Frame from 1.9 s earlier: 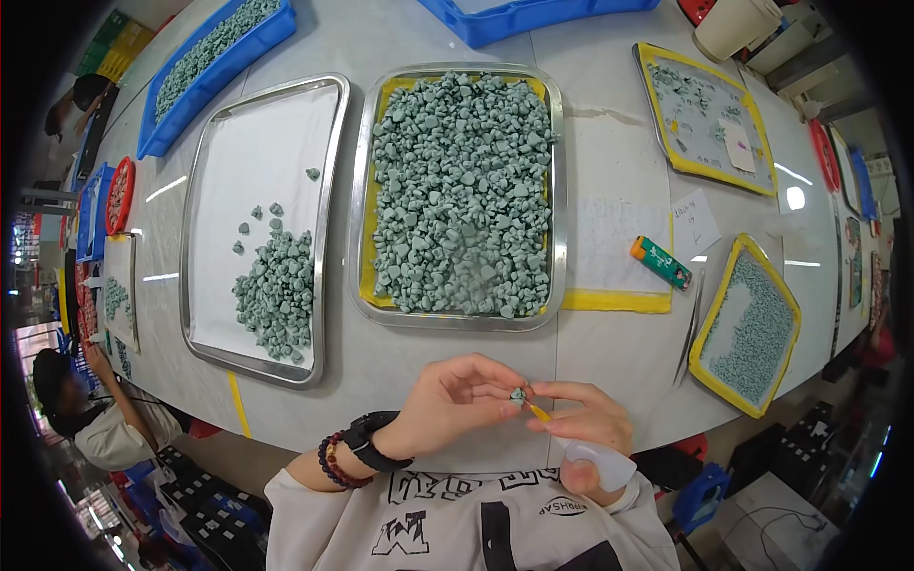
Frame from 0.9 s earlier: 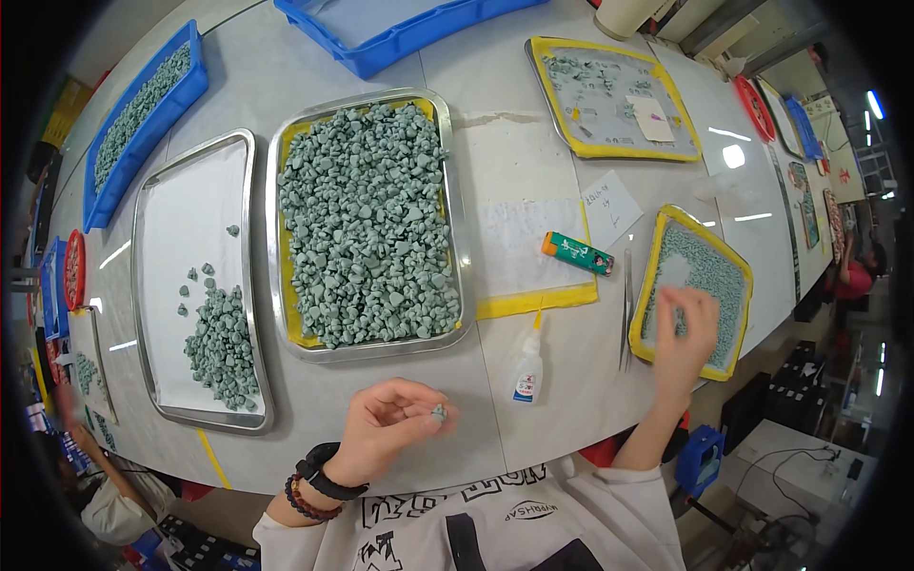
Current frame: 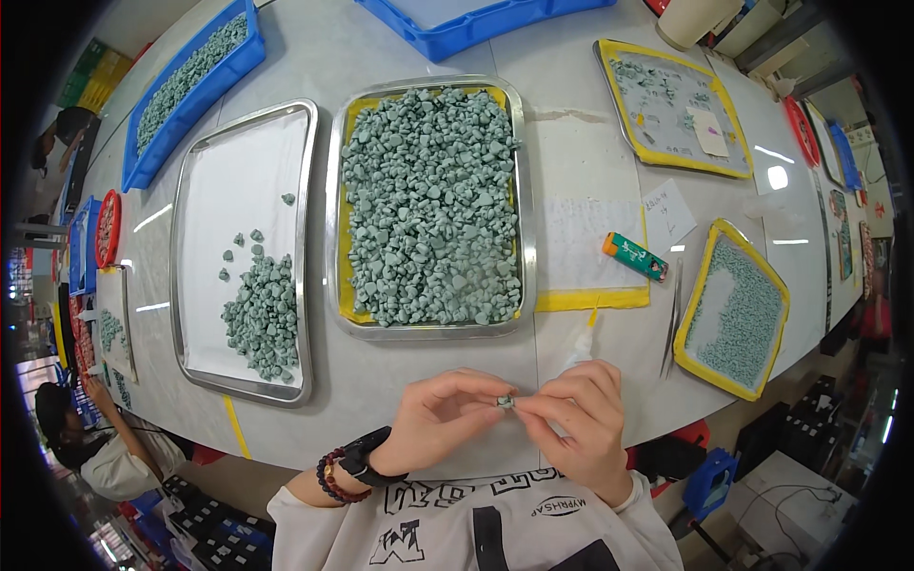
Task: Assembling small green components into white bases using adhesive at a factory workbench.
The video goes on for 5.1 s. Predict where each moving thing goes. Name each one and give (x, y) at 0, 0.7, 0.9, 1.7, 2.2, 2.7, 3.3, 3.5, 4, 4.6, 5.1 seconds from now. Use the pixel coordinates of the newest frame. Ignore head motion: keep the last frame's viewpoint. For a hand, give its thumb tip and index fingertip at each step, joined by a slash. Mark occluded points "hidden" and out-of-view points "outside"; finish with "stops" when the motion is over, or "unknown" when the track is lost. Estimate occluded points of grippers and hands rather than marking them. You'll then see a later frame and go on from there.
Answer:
steel tray lined with white paper: (243, 248) (243, 248) (243, 248) (243, 248) (243, 248) (243, 248) (243, 248) (243, 248) (243, 248) (262, 250) (223, 274)
small green molded piece: (504, 403) (510, 410) hidden hidden hidden (254, 276) hidden hidden hidden hidden hidden
left hand: (491, 416)/(502, 389) (488, 421)/(504, 404) (488, 423)/(504, 407) (485, 425)/(500, 414) (483, 425)/(502, 409) (250, 294)/(251, 271) (231, 295)/(238, 280) (258, 328)/(267, 315) (226, 371)/(222, 349) (188, 356)/(187, 346) (126, 361)/(134, 348)
right hand: (528, 411)/(529, 405) (520, 419)/(525, 412) (518, 421)/(521, 414) (514, 424)/(519, 417) (513, 421)/(518, 416) (560, 407)/(564, 398) (603, 395)/(602, 389) (592, 398)/(591, 391) (608, 394)/(606, 388) (625, 386)/(622, 382) (624, 385)/(621, 382)

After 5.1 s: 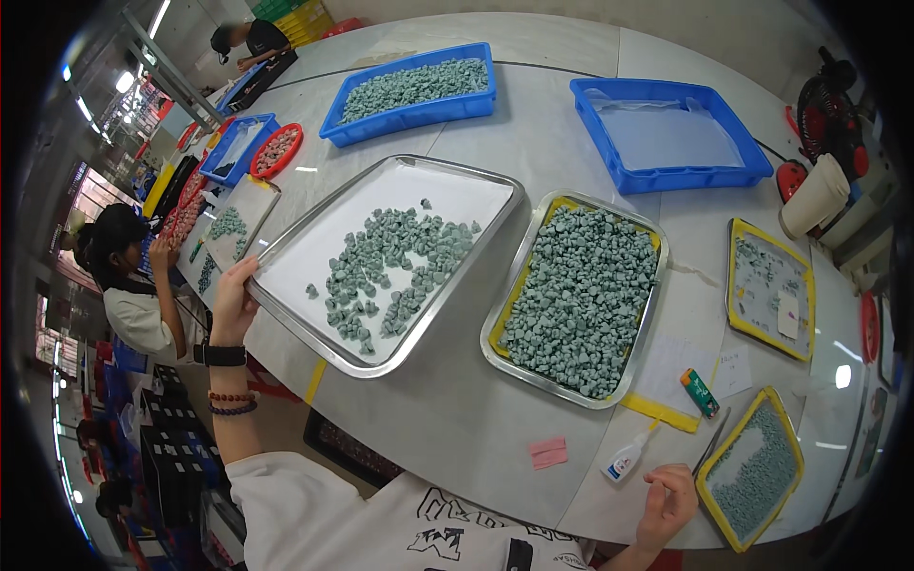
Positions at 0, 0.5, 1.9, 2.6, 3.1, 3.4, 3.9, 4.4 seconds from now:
white glue bottle with yellow nozzle: (627, 457) (627, 457) (627, 457) (627, 457) (627, 457) (627, 457) (619, 465) (657, 506)
steel tray lined with white paper: (383, 257) (386, 259) (407, 264) stops
left hand: (253, 258)/(265, 255) (260, 266)/(273, 261) (446, 215)/(441, 192) (511, 170)/(512, 163) (457, 245)/(468, 189) (535, 337)/(550, 314) (549, 313)/(554, 305) (532, 312)/(541, 304)
right hand: (655, 481)/(653, 479) (652, 481)/(651, 478) (654, 473)/(654, 470) (666, 471)/(666, 466) (664, 477)/(662, 477) (619, 499)/(663, 464) (590, 482)/(624, 451) (614, 498)/(666, 486)

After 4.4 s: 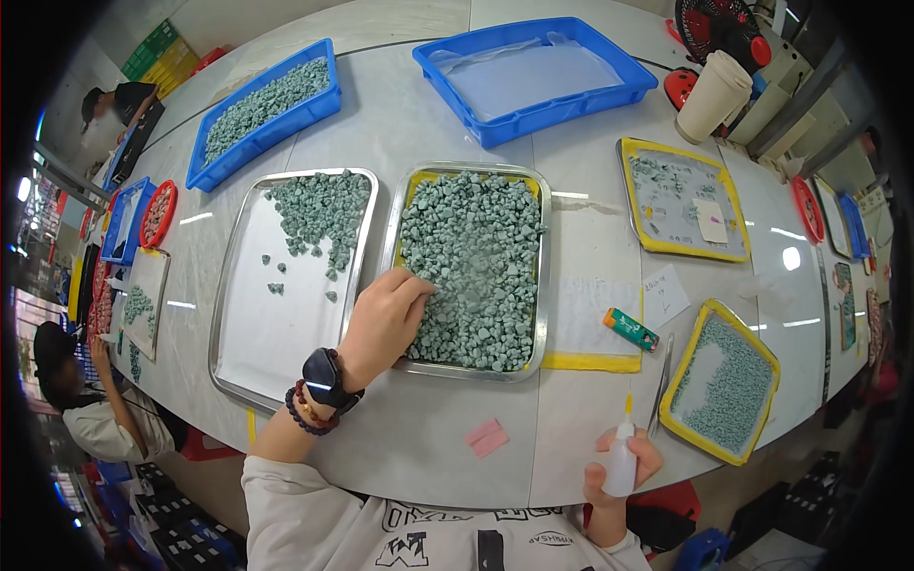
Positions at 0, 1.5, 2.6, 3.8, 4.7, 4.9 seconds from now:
white glue bottle with yellow nozzle: (621, 460) (578, 487) (559, 471) (570, 474) (563, 407) (563, 407)
left hand: (422, 301)/(428, 290) (490, 434)/(505, 422) (495, 441)/(511, 421) (494, 444)/(509, 425) stops
right hand: (573, 464)/(624, 437) (570, 528)/(558, 461) (548, 490)/(531, 448) (546, 476)/(539, 440) (694, 394)/(699, 392) (607, 442)/(614, 440)

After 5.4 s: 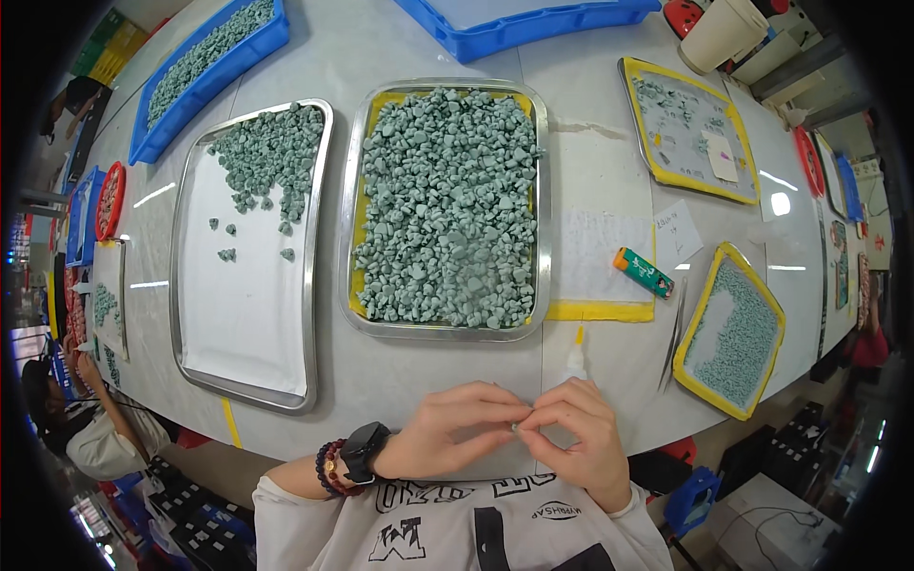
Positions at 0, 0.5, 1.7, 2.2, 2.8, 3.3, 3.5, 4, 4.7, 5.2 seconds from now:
white glue bottle with yellow nozzle: (577, 365) (577, 365) (577, 365) (577, 365) (577, 365) (575, 401) (606, 414) (634, 480) (578, 462) (588, 452)
small green molded piece: (516, 427) hidden (504, 433) (507, 432) (324, 307) (227, 217) stops
left hand: (502, 435)/(524, 413) (496, 438)/(510, 425) (493, 443)/(511, 426) (494, 443)/(513, 420) (481, 427)/(500, 415) (355, 291)/(366, 265) (368, 288)/(382, 265) (473, 386)/(497, 370) (493, 401)/(510, 385) (495, 411)/(514, 382)
right hand: (526, 432)/(531, 425) (522, 439)/(528, 432) (526, 441)/(519, 435) (524, 437)/(522, 433) (521, 434)/(529, 421) (552, 421)/(573, 372) (561, 413)/(600, 377) (594, 488)/(611, 424) (545, 492)/(540, 427) (582, 472)/(541, 422)

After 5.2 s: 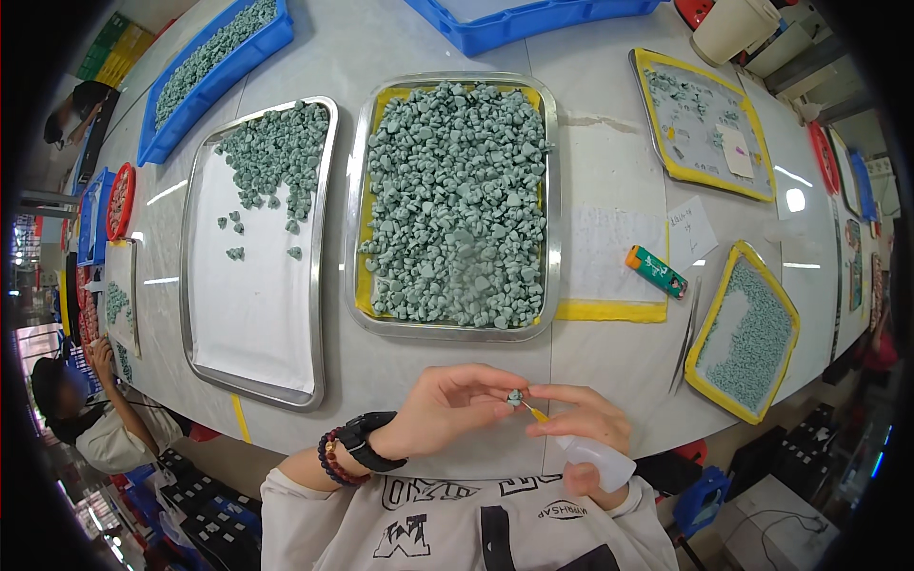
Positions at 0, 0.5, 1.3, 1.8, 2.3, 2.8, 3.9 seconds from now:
white glue bottle with yellow nozzle: (591, 458) (594, 460) (599, 463) (584, 368) stops

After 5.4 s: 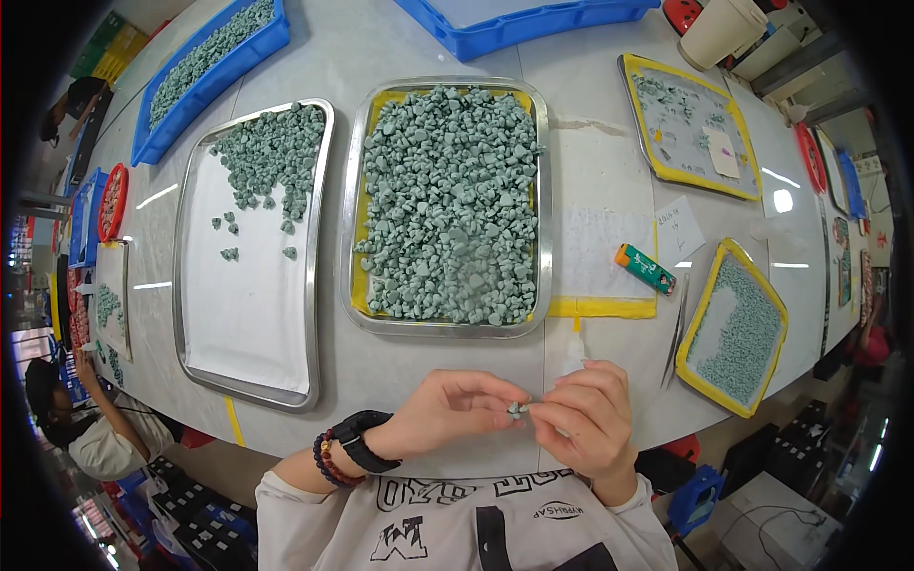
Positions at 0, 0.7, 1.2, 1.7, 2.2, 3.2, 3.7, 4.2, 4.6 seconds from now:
white glue bottle with yellow nozzle: (574, 355) (574, 355) (574, 355) (574, 355) (574, 355) (574, 355) (583, 394) (660, 427) (598, 458)
small green molded piece: (514, 410) (514, 412) (508, 403) (510, 400) (508, 396) (489, 403) (224, 274) stops
small green molded piece: hidden hidden hidden hidden hidden hidden hidden (411, 342) (508, 394)
left hand: (501, 420)/(520, 398) (499, 418)/(519, 394) (499, 409)/(517, 390) (496, 410)/(514, 387) (496, 412)/(511, 384) (478, 408)/(491, 388) (362, 308)/(369, 296) (405, 360)/(402, 352) (494, 403)/(509, 380)
right hand: (541, 411)/(538, 410) (541, 415)/(535, 414) (535, 414)/(526, 408) (527, 410)/(531, 404) (522, 412)/(527, 405) (521, 411)/(530, 400) (550, 412)/(572, 361) (627, 452)/(646, 391) (599, 486)/(554, 420)

